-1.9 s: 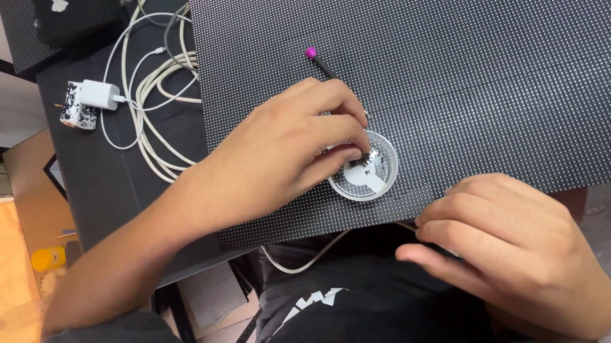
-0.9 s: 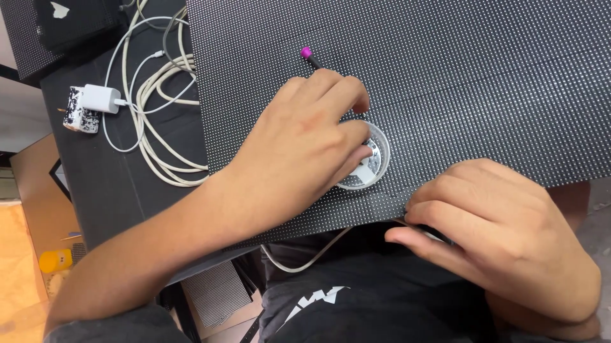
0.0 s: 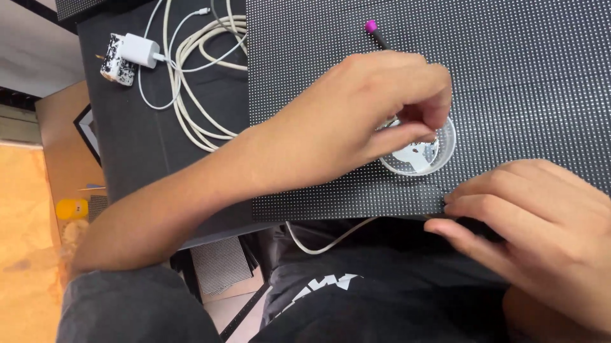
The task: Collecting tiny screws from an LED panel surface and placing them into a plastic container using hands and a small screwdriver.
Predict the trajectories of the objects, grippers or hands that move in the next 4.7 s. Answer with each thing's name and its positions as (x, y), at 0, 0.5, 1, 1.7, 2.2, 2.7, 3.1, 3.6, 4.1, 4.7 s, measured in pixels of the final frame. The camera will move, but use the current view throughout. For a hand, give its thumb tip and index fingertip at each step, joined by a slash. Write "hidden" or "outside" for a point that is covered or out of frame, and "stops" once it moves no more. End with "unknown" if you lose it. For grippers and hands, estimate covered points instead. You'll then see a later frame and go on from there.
small black screwdriver with magenta cap: (380, 41) (380, 41) (380, 41) (380, 41) (380, 41) (380, 41) (380, 41) (406, 60) (318, 26) (317, 51)
left hand: (429, 130)/(418, 127) (361, 91)/(373, 106) (335, 155)/(342, 109) (350, 154)/(350, 147) (356, 151)/(362, 150) (356, 162)/(390, 148) (346, 134)/(373, 113) (392, 58)/(389, 46) (323, 20)/(321, 16) (339, 70)/(327, 7)
right hand: (426, 226)/(447, 213) (368, 270)/(379, 235) (342, 264)/(362, 231) (351, 258)/(373, 233) (354, 259)/(374, 233) (356, 262)/(381, 236) (359, 261)/(385, 236) (355, 268)/(377, 237) (351, 259)/(376, 233) (350, 251)/(374, 221)

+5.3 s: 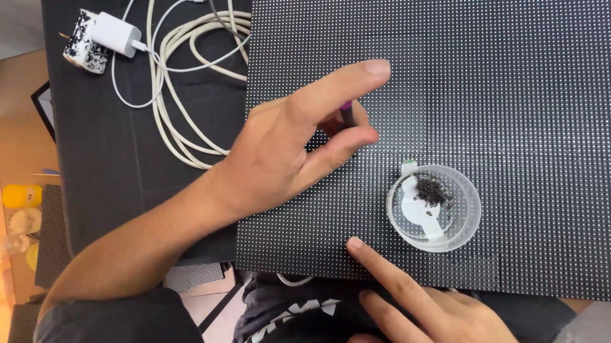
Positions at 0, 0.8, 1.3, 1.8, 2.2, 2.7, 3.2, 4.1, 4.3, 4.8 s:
small black screwdriver with magenta cap: (348, 118) (362, 141) (366, 130) (368, 124) (368, 120) (370, 123) (370, 128) (356, 162) (359, 177) (363, 185)
left hand: (372, 135)/(365, 75) (386, 143)/(399, 101) (358, 125)/(402, 103) (358, 124)/(403, 87) (378, 141)/(401, 100) (369, 135)/(403, 107) (369, 141)/(406, 108) (360, 177)/(381, 116) (368, 195)/(390, 150) (367, 203)/(392, 164)

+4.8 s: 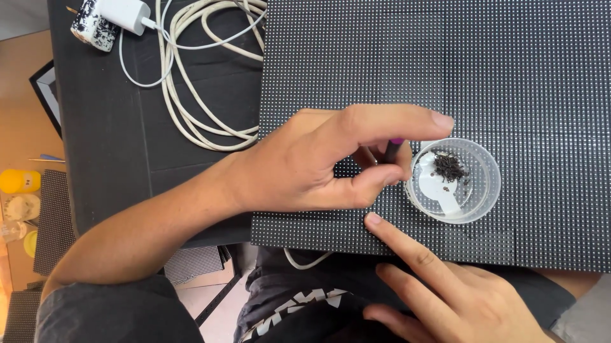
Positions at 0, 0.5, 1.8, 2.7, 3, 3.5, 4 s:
small black screwdriver with magenta cap: (390, 153) hidden hidden hidden hidden (404, 194) (410, 202)
left hand: (397, 168)/(429, 125) (406, 191)/(447, 184) (413, 216)/(461, 193) (412, 220)/(456, 202) (419, 208)/(467, 188) (416, 229)/(479, 182) (408, 205)/(475, 206)
right hand: (367, 300)/(393, 271) (369, 301)/(395, 272) (374, 309)/(395, 272) (375, 312)/(399, 276) stops

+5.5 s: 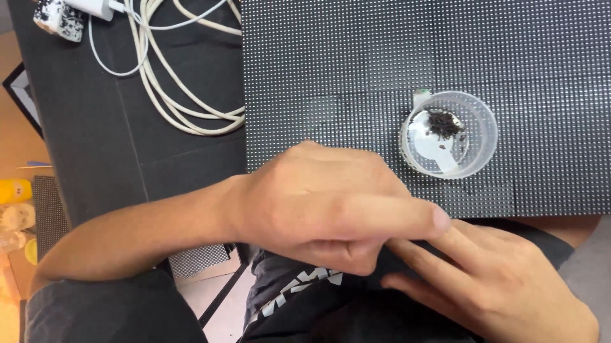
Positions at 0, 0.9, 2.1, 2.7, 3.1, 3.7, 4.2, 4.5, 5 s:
left hand: (376, 198)/(433, 214) (400, 222)/(434, 233) (415, 238)/(453, 245) (410, 270)/(467, 254) (399, 235)/(466, 261) (417, 271)/(470, 260) (402, 229)/(464, 252) (394, 241)/(461, 255) (345, 120)/(369, 24)
right hand: (391, 283)/(391, 234) (394, 281)/(397, 233) (398, 281)/(409, 242) (394, 283)/(404, 240) (393, 281)/(393, 232) (395, 279)/(398, 219) (394, 283)/(393, 236) (394, 282)/(392, 233) (380, 284)/(386, 242)

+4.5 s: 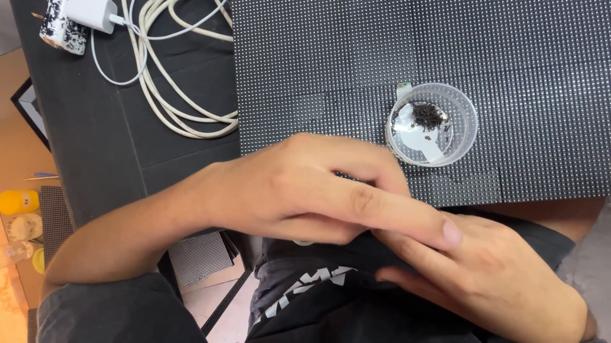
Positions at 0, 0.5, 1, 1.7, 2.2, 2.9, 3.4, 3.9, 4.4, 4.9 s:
small black screwdriver with magenta cap: hidden (312, 103) (324, 107) (338, 142) (337, 140) (336, 141) (334, 141) (334, 141) (336, 142) (314, 100)
left hand: (370, 224)/(434, 236) (316, 114)/(331, 28) (317, 97)/(357, 48) (363, 150)/(360, 134) (363, 150)/(355, 138) (365, 153)/(353, 136) (364, 152)/(351, 135) (364, 152)/(351, 135) (363, 154)/(355, 138) (317, 77)/(329, 57)
right hand: (387, 274)/(381, 226) (371, 276)/(375, 234) (373, 279)/(374, 236) (376, 253)/(380, 217) (374, 255)/(375, 218) (365, 244)/(359, 212) (367, 246)/(358, 214) (367, 248)/(358, 213) (367, 252)/(359, 217) (374, 259)/(369, 221)

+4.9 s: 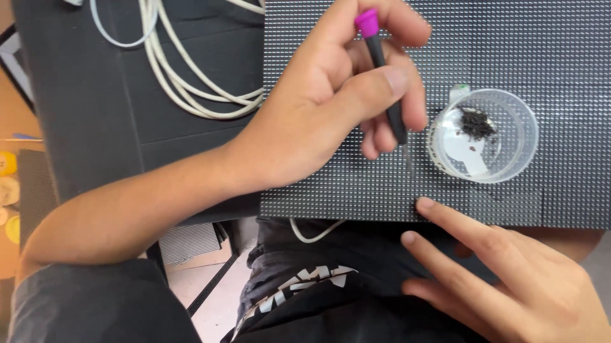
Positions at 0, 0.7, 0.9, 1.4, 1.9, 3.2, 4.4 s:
small black screwdriver with magenta cap: (389, 95) (398, 145) (379, 157) (341, 182) (313, 201) hidden hidden
left hand: (403, 67)/(416, 44) (369, 181)/(419, 138) (362, 193)/(391, 194) (335, 201)/(350, 217) (335, 194)/(355, 217) (352, 285)/(390, 262) (358, 240)/(387, 261)
right hand: (407, 275)/(411, 235) (377, 294)/(389, 260) (349, 306)/(361, 260) (344, 292)/(375, 264) (344, 295)/(375, 267) (348, 295)/(373, 256) (353, 302)/(368, 251)

